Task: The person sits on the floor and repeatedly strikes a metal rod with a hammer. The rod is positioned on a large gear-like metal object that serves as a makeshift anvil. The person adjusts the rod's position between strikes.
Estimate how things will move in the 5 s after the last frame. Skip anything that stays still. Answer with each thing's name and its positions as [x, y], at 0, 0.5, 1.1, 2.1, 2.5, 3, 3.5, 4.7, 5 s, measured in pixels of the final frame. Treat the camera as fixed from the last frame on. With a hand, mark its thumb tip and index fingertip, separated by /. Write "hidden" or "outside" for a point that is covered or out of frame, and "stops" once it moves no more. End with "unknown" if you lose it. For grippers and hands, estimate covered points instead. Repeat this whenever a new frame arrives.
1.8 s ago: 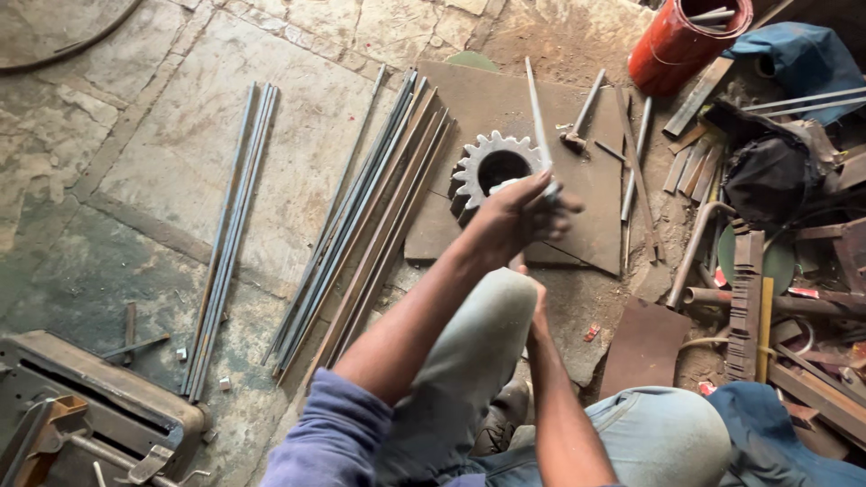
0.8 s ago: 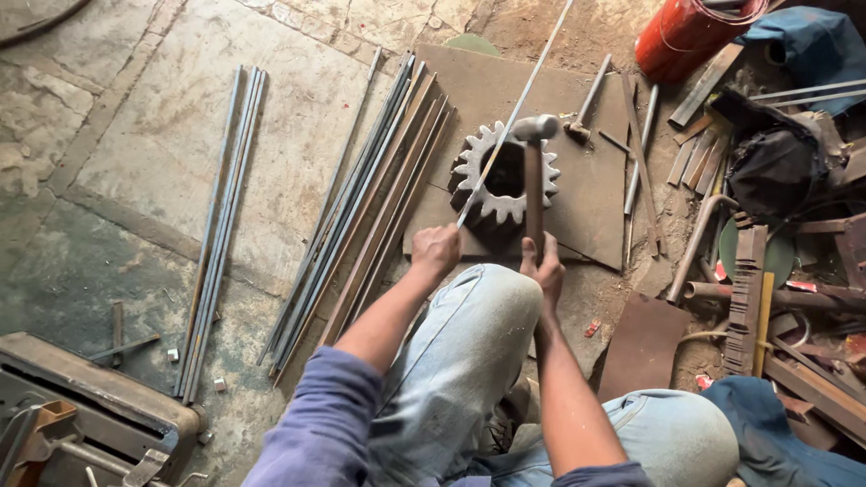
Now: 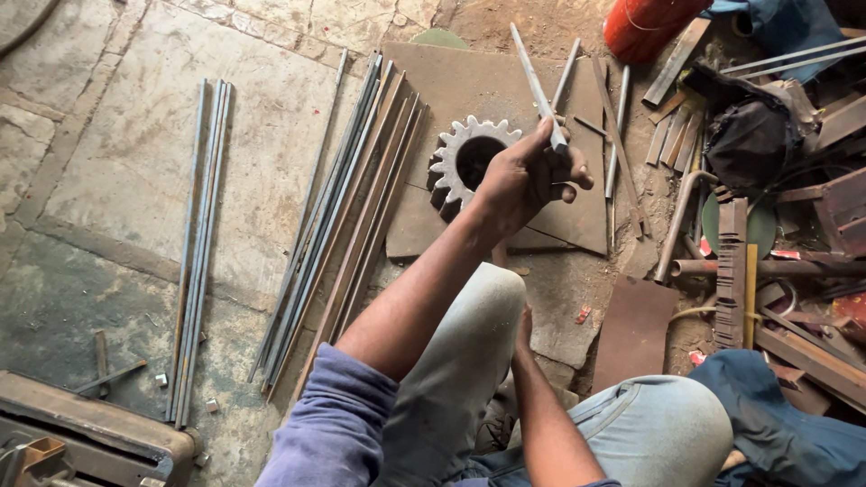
wooden-handled sledge hammer: [499, 250] [521, 220] [492, 152] [495, 166] [514, 205] [508, 215] [521, 211] [516, 196] [506, 219]
thin steel rod with orange tip: [539, 92] [482, 124] [436, 175] [394, 249] [383, 256] [392, 276] [396, 230] [394, 213] outside
left hand: [543, 119]/[566, 146] [448, 201]/[448, 217] [378, 276]/[378, 297] [318, 365]/[321, 382] [323, 351]/[316, 349] [380, 314]/[384, 316] [390, 245]/[386, 241] [363, 261]/[357, 266] [409, 154]/[416, 151]
right hand: [507, 295]/[496, 299] [524, 274]/[510, 283] [505, 199]/[502, 220] [511, 198]/[514, 219] [525, 232]/[519, 258] [517, 240]/[508, 268] [530, 241]/[514, 263] [516, 230]/[519, 253] [509, 246]/[507, 272]

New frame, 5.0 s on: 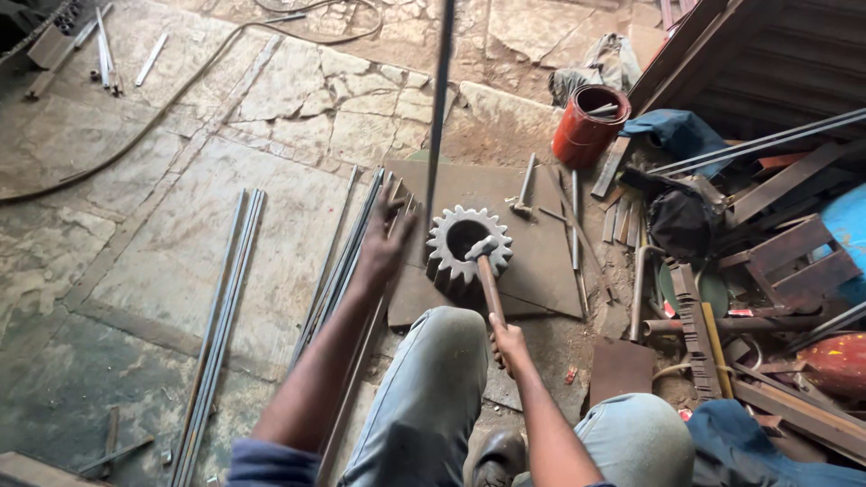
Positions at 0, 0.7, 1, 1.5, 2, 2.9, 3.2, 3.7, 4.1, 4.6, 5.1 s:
wooden-handled sledge hammer: [490, 291] [484, 285] [481, 286] [482, 291] [477, 277] [499, 288] [529, 241] [504, 252] [507, 286] [493, 276] [500, 279]
thin steel rod with orange tip: [440, 108] [479, 340] [466, 261] [501, 236] [527, 213] [459, 241] [438, 253] [435, 264] [429, 258] [473, 206] [465, 218]
left hand: [406, 224]/[412, 225] [501, 349]/[499, 339] [467, 275]/[462, 259] [505, 268]/[507, 255] [532, 250]/[563, 252] [431, 295]/[430, 309] [382, 341]/[378, 340] [363, 374]/[359, 376] [419, 297]/[428, 315] [480, 233]/[498, 242] [458, 236]/[483, 246]
right hand: [493, 314]/[494, 339] [489, 308]/[466, 309] [488, 315]/[466, 314] [488, 322]/[466, 322] [489, 339]/[480, 333] [496, 334]/[492, 343] [521, 295]/[511, 310] [506, 288]/[507, 305] [508, 325]/[511, 339] [490, 343]/[494, 345] [491, 340]/[488, 341]

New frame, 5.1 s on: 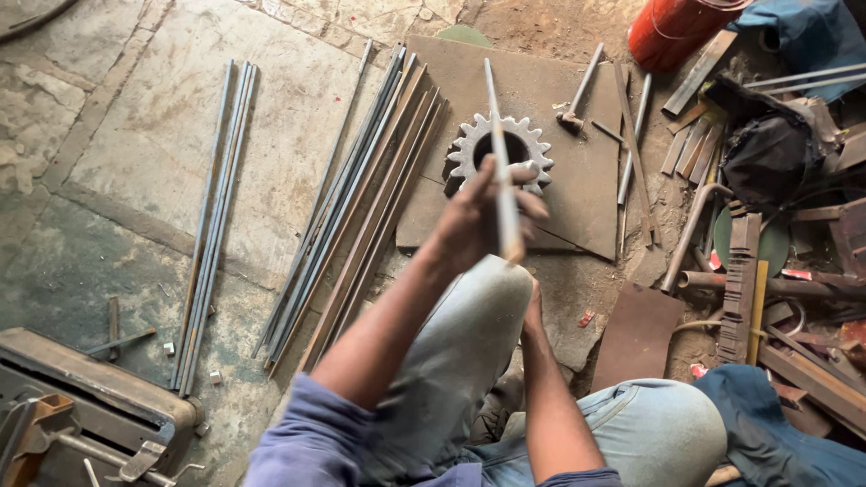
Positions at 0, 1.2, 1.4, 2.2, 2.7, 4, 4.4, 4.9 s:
wooden-handled sledge hammer: [525, 210] [516, 177] [552, 200] [517, 222] [573, 154] [512, 209] [562, 178] [531, 179]
thin steel rod with orange tip: [499, 149] [457, 186] [448, 203] [472, 162] [461, 183] [536, 171] [451, 199] [458, 187]
left hand: [488, 173]/[519, 189] [414, 267]/[417, 282] [421, 254]/[421, 270] [470, 172]/[459, 175] [414, 259]/[407, 257] [534, 177]/[556, 203] [424, 257]/[419, 270] [395, 297]/[386, 296]
right hand: [505, 279]/[502, 279] [530, 223]/[527, 241] [546, 244]/[536, 263] [525, 258]/[511, 277] [551, 237]/[536, 243] [514, 276]/[502, 284] [553, 247]/[536, 261] [534, 222]/[530, 242]

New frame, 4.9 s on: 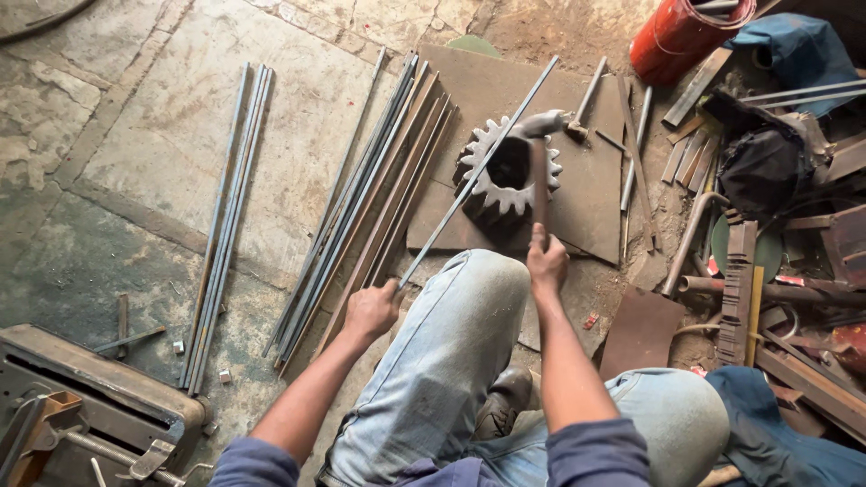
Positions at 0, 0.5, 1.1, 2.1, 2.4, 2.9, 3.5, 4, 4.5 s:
wooden-handled sledge hammer: [540, 183] [541, 223] [538, 221] [568, 213] [550, 226] [543, 213] [558, 190] [520, 175] [508, 206]
thin steel rod with orange tip: [468, 188] [508, 179] [529, 170] [458, 199] [483, 190] [559, 156] [457, 198] [436, 239] [337, 213]
left hand: [404, 294]/[395, 293] [503, 202]/[504, 225] [524, 187]/[531, 213] [391, 299]/[394, 318] [474, 223]/[487, 240] [564, 198]/[586, 221] [430, 249]/[429, 261] [360, 354]/[362, 360] [321, 288]/[314, 282]
right hand: [541, 224]/[537, 244] [537, 265]/[538, 278] [534, 263]/[520, 281] [549, 253]/[561, 265] [533, 272]/[545, 282] [524, 278]/[534, 281] [547, 248]/[542, 260] [527, 217]/[530, 241] [514, 270]/[514, 272]

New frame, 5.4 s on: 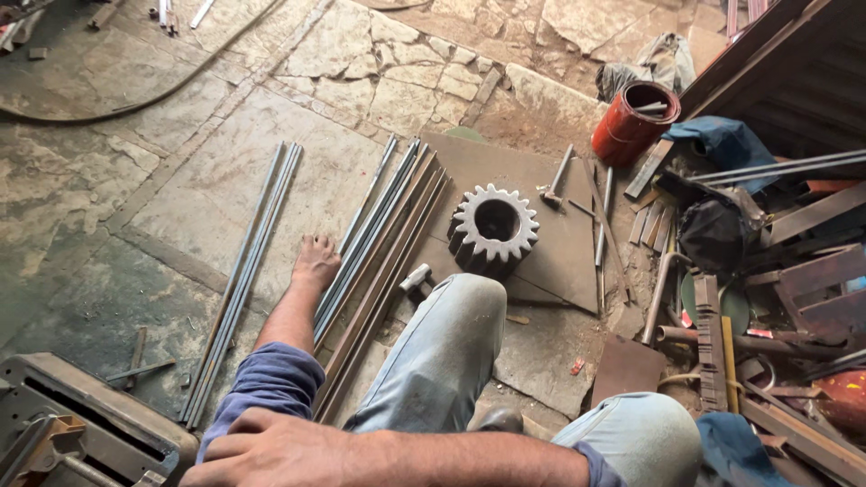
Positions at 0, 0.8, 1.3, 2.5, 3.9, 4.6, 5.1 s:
thin grey steel rod: [233, 280] [233, 280] [233, 280] [233, 280] [239, 288] [257, 286] [348, 265]
left hand: [331, 263]/[331, 259] [335, 261]/[342, 249] [338, 259]/[337, 249] [338, 262]/[337, 251] [247, 327]/[209, 327] [256, 337]/[224, 332] [276, 325]/[279, 337]
right hand: outside/[194, 480] outside outside [196, 483]/[200, 475] [501, 331]/[500, 325] [479, 351]/[476, 349] [479, 351]/[472, 349]

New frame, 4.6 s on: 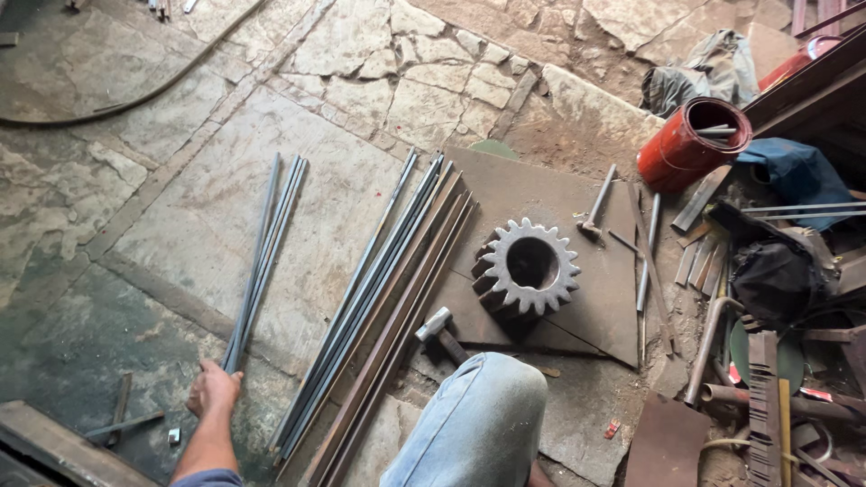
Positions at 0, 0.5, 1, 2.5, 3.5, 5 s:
wooden-handled sledge hammer: [449, 344] [447, 346] [548, 447] [574, 424] [570, 432] [633, 295]
thin grey steel rod: [245, 311] [346, 300] [467, 286] [651, 323] [629, 310] [479, 295]
left hand: [243, 370]/[207, 364] [265, 363]/[269, 374] [427, 336]/[428, 312] [610, 357]/[610, 300] [597, 324]/[618, 325] [423, 367]/[420, 383]
right hand: [492, 395]/[487, 389] [492, 394]/[483, 388] [533, 418]/[523, 405] [544, 409]/[541, 397] [540, 415]/[539, 403] [590, 329]/[585, 319]

